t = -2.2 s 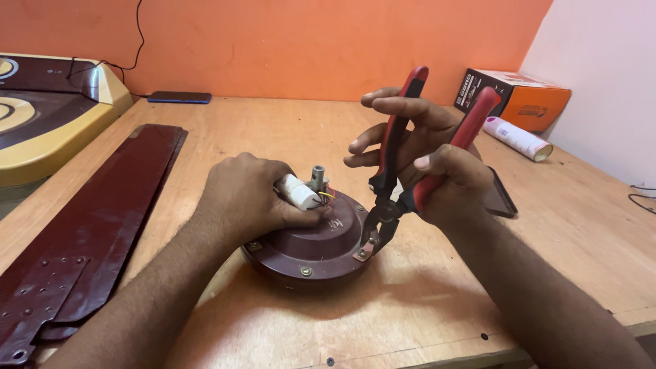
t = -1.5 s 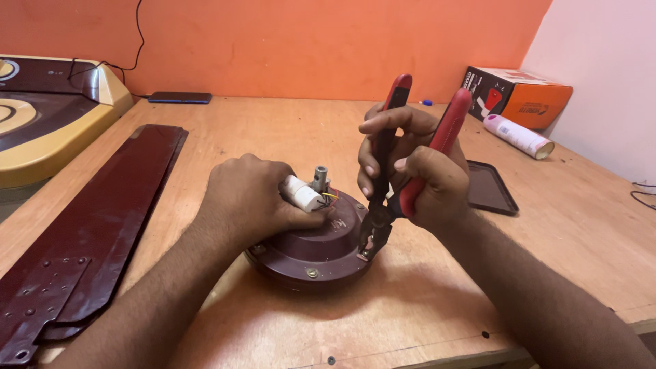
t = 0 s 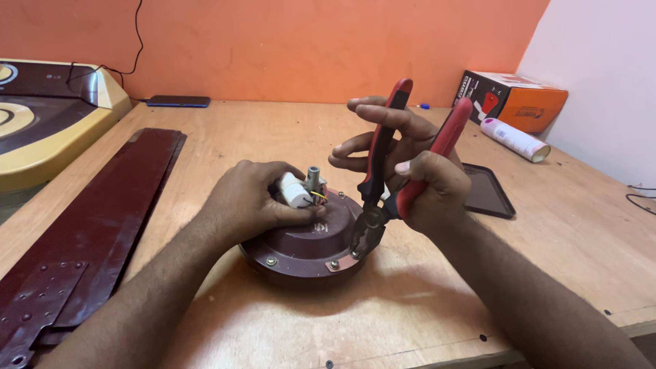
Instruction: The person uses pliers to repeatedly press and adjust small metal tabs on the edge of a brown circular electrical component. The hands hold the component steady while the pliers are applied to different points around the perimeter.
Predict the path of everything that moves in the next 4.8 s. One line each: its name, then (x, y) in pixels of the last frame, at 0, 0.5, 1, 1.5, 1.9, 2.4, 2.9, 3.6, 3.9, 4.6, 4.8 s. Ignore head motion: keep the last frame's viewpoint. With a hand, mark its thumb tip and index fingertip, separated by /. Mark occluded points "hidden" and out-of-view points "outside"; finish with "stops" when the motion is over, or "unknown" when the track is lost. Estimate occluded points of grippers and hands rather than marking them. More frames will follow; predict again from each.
red and black pliers: (378, 207) (377, 207) (384, 205) (387, 202) (409, 174) (383, 208) (380, 210) (380, 210) (389, 205) (418, 168) (414, 177)
round brown ceiling fan motor: (305, 234) (323, 231) (328, 227) (328, 226) (334, 232) (328, 229) (328, 229) (329, 230) (331, 233) (322, 231) (323, 232)
left hand: (316, 220)/(299, 186) (328, 211)/(312, 175) (335, 211)/(315, 172) (337, 211)/(311, 173) (344, 210)/(304, 198) (331, 212)/(311, 181) (333, 214)/(313, 182) (334, 214)/(313, 182) (343, 212)/(302, 195) (326, 216)/(311, 183) (326, 218)/(310, 180)
right hand: (412, 172)/(360, 110) (406, 171)/(358, 119) (418, 176)/(360, 110) (411, 166)/(367, 129) (420, 138)/(398, 120) (425, 180)/(361, 104) (417, 182)/(359, 112) (411, 179)/(359, 123) (411, 174)/(371, 137) (437, 128)/(411, 84) (437, 139)/(398, 93)

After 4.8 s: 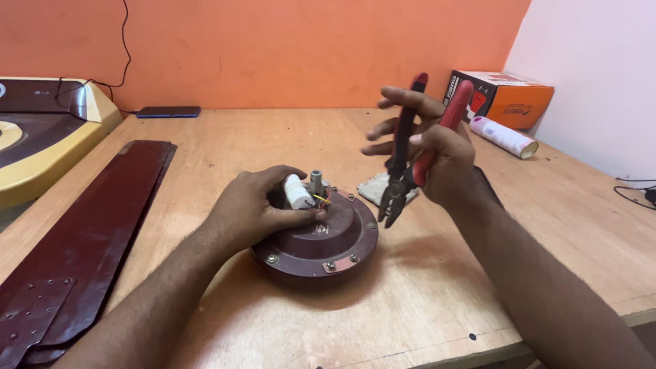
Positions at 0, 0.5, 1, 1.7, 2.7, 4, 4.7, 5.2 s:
red and black pliers: (403, 177) (375, 211) (380, 203) (376, 158) (375, 205) (373, 209) (362, 220) (387, 192)
round brown ceiling fan motor: (315, 235) (318, 236) (314, 237) (317, 245) (303, 243) (298, 243) (302, 243) (309, 248)
left hand: (317, 221)/(301, 183) (321, 220)/(303, 183) (325, 224)/(306, 170) (338, 226)/(297, 210) (308, 239)/(301, 183) (300, 230)/(291, 189) (300, 229)/(297, 187) (324, 237)/(279, 203)
right hand: (423, 139)/(384, 94) (408, 179)/(346, 106) (398, 169)/(359, 133) (376, 135)/(376, 87) (403, 174)/(347, 105) (409, 181)/(357, 81) (395, 187)/(334, 108) (398, 162)/(377, 139)

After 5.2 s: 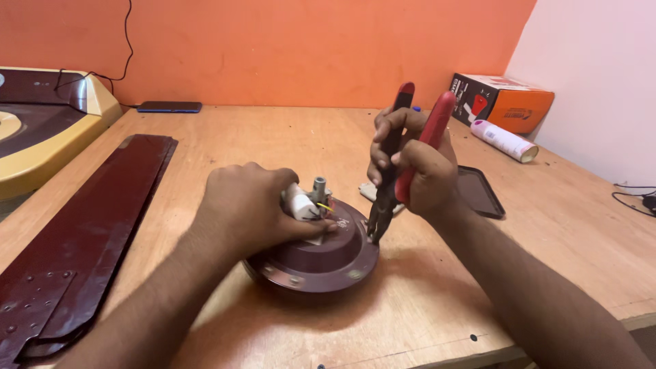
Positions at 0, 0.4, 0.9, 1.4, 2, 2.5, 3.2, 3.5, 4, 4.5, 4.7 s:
red and black pliers: (393, 192) (399, 170) (396, 183) (382, 210) (376, 216) (378, 214) (378, 214) (389, 199) (395, 168) (400, 159) (401, 170)
round brown ceiling fan motor: (313, 246) (330, 252) (305, 250) (301, 247) (302, 248) (302, 248) (302, 248) (306, 251) (325, 258) (325, 262) (320, 262)
left hand: (328, 235)/(284, 200) (349, 232)/(290, 219) (307, 237)/(291, 186) (299, 228)/(299, 191) (302, 227)/(303, 192) (301, 226)/(305, 193) (303, 226)/(303, 192) (318, 236)/(282, 212) (340, 244)/(278, 215) (335, 250)/(283, 216) (323, 250)/(289, 201)
right hand: (405, 162)/(384, 139) (403, 139)/(386, 120) (425, 149)/(383, 74) (418, 178)/(352, 101) (414, 192)/(343, 105) (426, 190)/(351, 93) (405, 177)/(347, 125) (401, 160)/(366, 129) (399, 137)/(383, 112) (422, 126)/(415, 77) (427, 131)/(396, 78)

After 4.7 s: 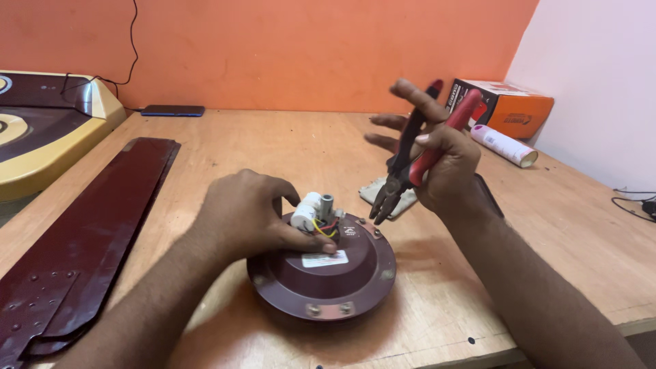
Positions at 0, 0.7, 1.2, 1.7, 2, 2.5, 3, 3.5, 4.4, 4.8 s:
red and black pliers: (403, 176) (385, 232) (384, 237) (385, 238) (395, 212) (378, 179) (363, 175) (348, 183) (324, 193) (320, 200)
round brown ceiling fan motor: (322, 268) (311, 271) (311, 272) (311, 275) (312, 278) (317, 287) (327, 289) (337, 296) (338, 290) (345, 283)
left hand: (325, 256)/(292, 206) (297, 247)/(296, 210) (298, 247)/(298, 208) (300, 252)/(299, 209) (315, 266)/(315, 204) (324, 291)/(277, 237) (338, 303)/(283, 258) (351, 305)/(288, 266) (304, 187)/(329, 215) (303, 190)/(305, 224)
right hand: (428, 138)/(398, 86) (430, 197)/(341, 125) (428, 198)/(345, 129) (415, 199)/(351, 159) (405, 176)/(363, 146) (384, 141)/(370, 120) (365, 125)/(363, 116) (343, 148)/(346, 121) (335, 165)/(324, 135) (322, 172)/(309, 146)

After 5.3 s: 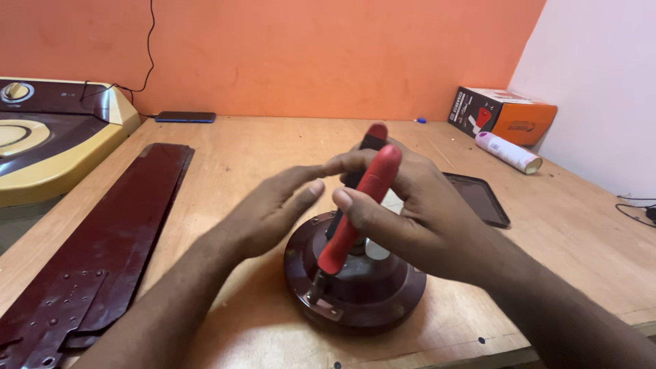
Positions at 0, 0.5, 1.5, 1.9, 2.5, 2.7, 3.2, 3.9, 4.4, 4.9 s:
red and black pliers: (346, 228) (410, 240) (404, 258) (400, 262) (400, 265) (398, 263) (398, 259) (402, 261) (438, 228) (433, 213)
left hand: (320, 183)/(331, 169) (355, 229)/(367, 198) (362, 232)/(363, 206) (361, 234)/(374, 207) (358, 235)/(371, 201) (358, 236)/(375, 211) (363, 231)/(376, 217) (364, 234)/(372, 196) (356, 240)/(343, 214) (355, 247)/(332, 210)
right hand: (344, 202)/(330, 174) (435, 181)/(395, 154) (432, 244)/(424, 86) (406, 249)/(372, 153) (440, 264)/(394, 119) (424, 259)/(391, 127) (428, 248)/(374, 134) (433, 254)/(377, 165) (443, 215)/(418, 178) (451, 201)/(423, 122)

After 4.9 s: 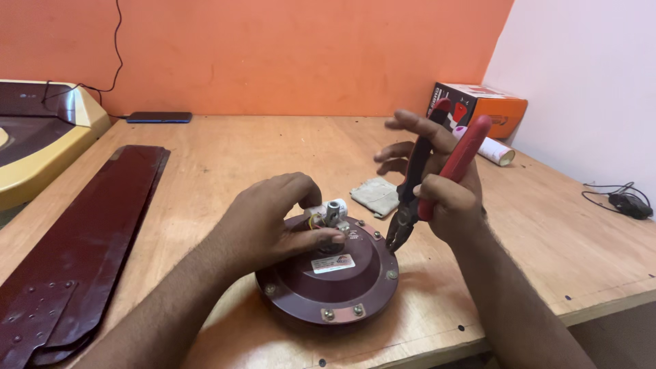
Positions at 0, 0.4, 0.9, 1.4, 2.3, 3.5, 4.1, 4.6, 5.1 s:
red and black pliers: (412, 205) (411, 198) (416, 202) (412, 227) (389, 241) (383, 246) (380, 251) stops
left hand: (336, 242)/(312, 205) (322, 259)/(307, 203) (307, 250)/(297, 194) (299, 245)/(312, 211) (305, 242)/(321, 214) (307, 241)/(320, 216) (306, 243)/(317, 215) (303, 244)/(319, 219) (308, 242)/(325, 216)
right hand: (429, 193)/(400, 114) (430, 191)/(412, 100) (442, 190)/(416, 96) (454, 213)/(396, 103) (402, 239)/(349, 137) (407, 235)/(356, 144) (399, 230)/(375, 115) (444, 185)/(387, 118) (431, 161)/(388, 114)

